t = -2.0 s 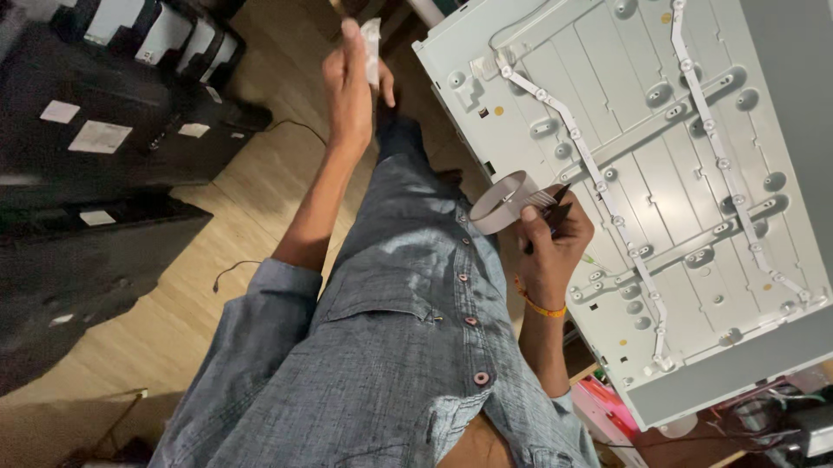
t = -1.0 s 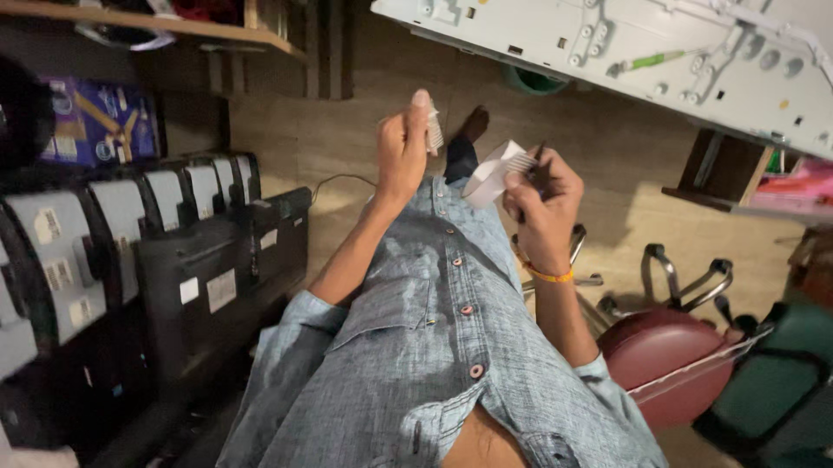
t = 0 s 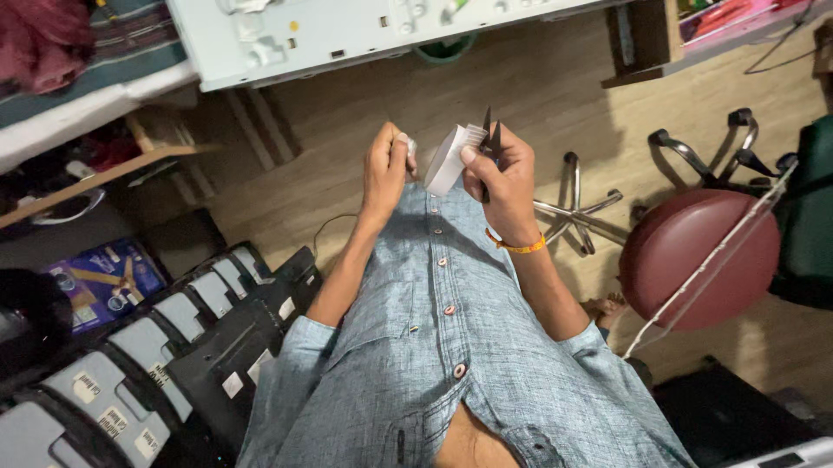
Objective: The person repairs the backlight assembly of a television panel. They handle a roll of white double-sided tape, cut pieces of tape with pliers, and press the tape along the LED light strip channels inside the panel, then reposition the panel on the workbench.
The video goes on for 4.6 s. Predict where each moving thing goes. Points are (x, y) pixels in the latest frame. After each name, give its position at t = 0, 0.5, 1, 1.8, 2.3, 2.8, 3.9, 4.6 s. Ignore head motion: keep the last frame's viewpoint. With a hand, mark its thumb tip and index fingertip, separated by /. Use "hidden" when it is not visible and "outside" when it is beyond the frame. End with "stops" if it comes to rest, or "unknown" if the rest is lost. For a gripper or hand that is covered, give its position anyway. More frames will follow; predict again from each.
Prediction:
roll of white double-sided tape: (448, 160) (538, 126) (541, 126) (579, 146) (557, 126) (510, 181) (524, 193) (536, 192)
blue-handled snips: (489, 146) (587, 109) (586, 111) (635, 138) (588, 113) (528, 133) (576, 168) (567, 163)
scrap of white tape backing: (407, 146) (469, 120) hidden hidden hidden hidden hidden hidden
left hand: (405, 134)/(408, 151) (464, 97)/(459, 128) (497, 104)/(501, 92) unknown
right hand: (467, 152)/(470, 154) (561, 118)/(562, 122) (564, 116)/(566, 118) (611, 138)/(613, 141) (565, 122)/(575, 123) (510, 132)/(515, 122) (560, 184)/(555, 149) (564, 189)/(558, 178)

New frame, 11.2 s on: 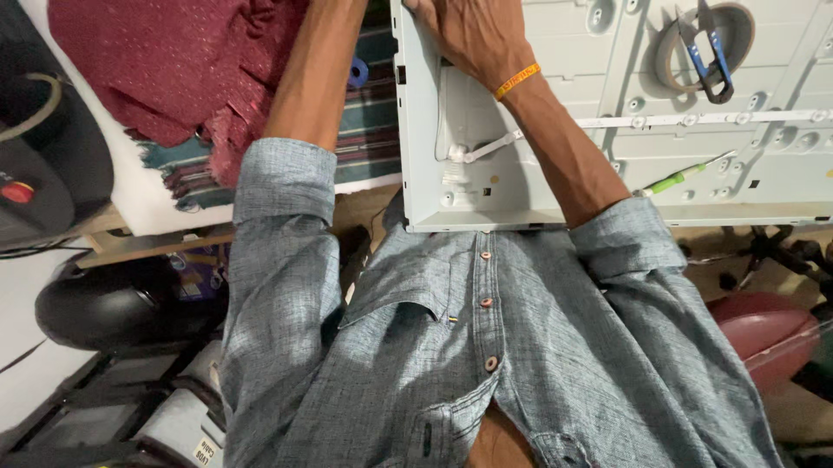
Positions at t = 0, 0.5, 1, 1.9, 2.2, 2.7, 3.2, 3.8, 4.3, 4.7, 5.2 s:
roll of white double-sided tape: (703, 47) (703, 47) (703, 47) (664, 20) (664, 33) (735, 141) (724, 171) (732, 180) (677, 208) (642, 225) (623, 262)
blue-handled snips: (704, 55) (704, 55) (704, 55) (709, 25) (720, 24) (762, 150) (760, 174) (770, 185) (700, 208) (641, 213) (663, 242)

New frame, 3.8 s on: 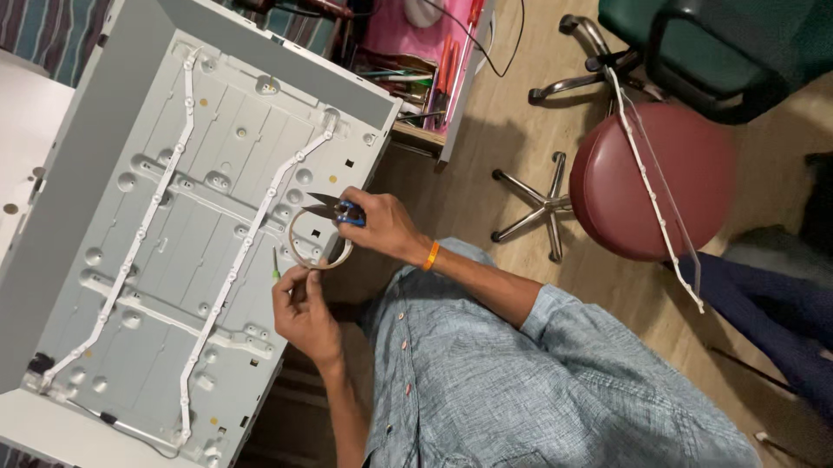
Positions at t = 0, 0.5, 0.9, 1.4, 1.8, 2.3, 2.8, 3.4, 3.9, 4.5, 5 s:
roll of white double-sided tape: (320, 238) (335, 276) (352, 297) (382, 324) (384, 328) (384, 321) (386, 318) (385, 324) (385, 316) (360, 291) (345, 261)
blue-handled snips: (340, 211) (351, 254) (362, 281) (374, 288) (369, 304) (381, 305) (393, 303) (397, 304) (399, 301) (412, 255) (438, 241)
left hand: (314, 273)/(306, 269) (323, 297)/(311, 302) (335, 309)/(323, 309) (357, 324)/(349, 313) (360, 327)/(336, 310) (396, 327)/(365, 293) (402, 325)/(376, 295) (404, 326)/(380, 297) (400, 325)/(375, 300) (383, 296)/(342, 274) (372, 267)/(323, 244)
right hand: (343, 226)/(344, 207) (357, 267)/(357, 246) (374, 291)/(378, 277) (376, 310)/(365, 292) (370, 318)/(369, 302) (387, 303)/(371, 295) (402, 299)/(380, 292) (398, 305)/(385, 299) (394, 306)/(385, 306) (393, 266)/(389, 266) (410, 253)/(413, 250)

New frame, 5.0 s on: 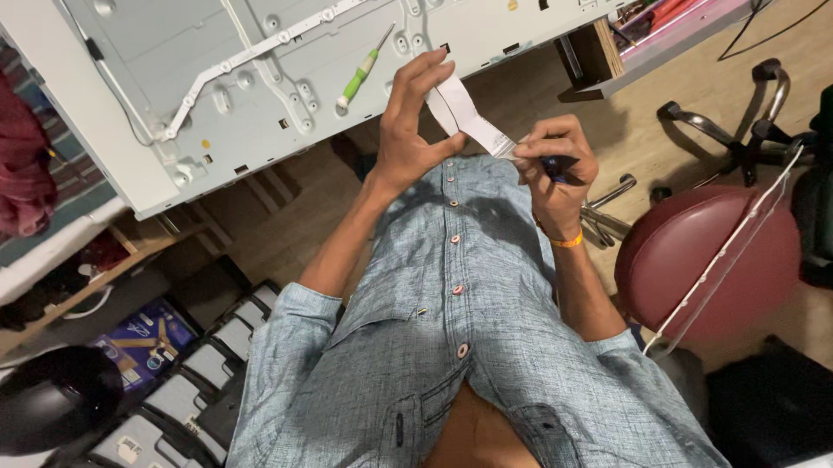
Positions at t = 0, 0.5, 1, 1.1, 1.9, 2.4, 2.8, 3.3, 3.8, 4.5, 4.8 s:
roll of white double-sided tape: (449, 105) (476, 151) (454, 201) (456, 200) (470, 198) (461, 197) (466, 203) (468, 202) (466, 204) stops
blue-handled snips: (557, 165) (557, 136) (515, 135) (508, 138) (527, 145) (541, 146) (529, 161) (529, 160) (522, 164) stops
left hand: (463, 134)/(450, 67) (476, 175)/(478, 135) (462, 142)/(457, 132) (460, 137)/(453, 127) (487, 137)/(469, 127) (458, 136)/(451, 131) (475, 141)/(466, 135) (480, 142)/(470, 136) (478, 144)/(469, 139) (472, 142)/(463, 139) (471, 143)/(463, 141)
right hand: (516, 152)/(522, 152) (516, 131)/(516, 129) (481, 144)/(475, 139) (477, 147)/(471, 139) (490, 148)/(491, 133) (526, 151)/(511, 129) (514, 174)/(514, 154) (507, 173)/(509, 170) (501, 174)/(500, 177) (503, 181)/(500, 172) (505, 179)/(514, 168)

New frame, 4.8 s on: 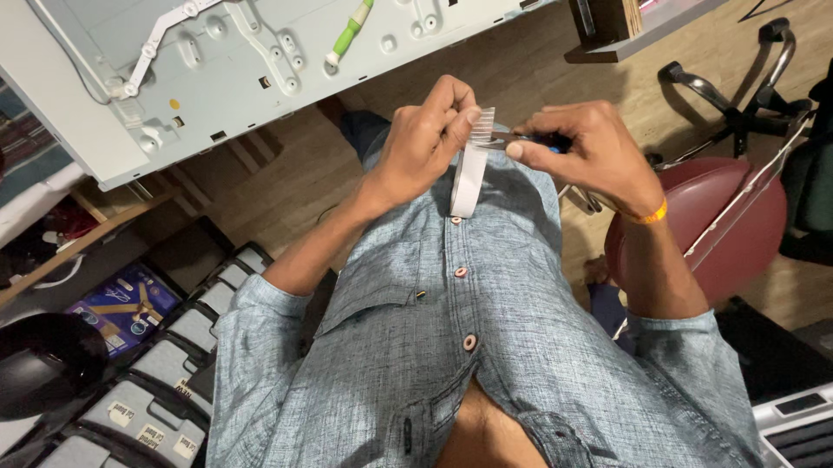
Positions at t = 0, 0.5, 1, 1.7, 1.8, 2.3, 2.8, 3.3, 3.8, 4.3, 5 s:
roll of white double-sided tape: (467, 183) (469, 186) (469, 188) (466, 188) (465, 189) (466, 189) (448, 183) (436, 170) (442, 130) (540, 121) hidden
blue-handled snips: (536, 139) (528, 144) (529, 144) (528, 145) (528, 145) (525, 146) (496, 143) (464, 161) (473, 134) (551, 115) (476, 106)
short striped piece of tape: hidden hidden hidden hidden hidden hidden (455, 124) (433, 76) (402, 64) (432, 114) (387, 129)
left hand: (477, 111)/(467, 108) (484, 114)/(474, 108) (484, 116)/(475, 110) (480, 117)/(469, 112) (480, 116)/(468, 112) (482, 118)/(470, 115) (442, 108)/(440, 109) (420, 68)/(420, 75) (392, 56)/(391, 55) (421, 109)/(422, 109) (374, 128)/(378, 130)
right hand: (511, 152)/(521, 139) (507, 155)/(505, 148) (505, 151)/(507, 152) (505, 154)/(501, 152) (503, 157)/(501, 152) (497, 154)/(501, 154) (473, 159)/(475, 148) (438, 188)/(453, 158) (461, 150)/(462, 125) (535, 120)/(540, 109) (459, 109)/(466, 95)

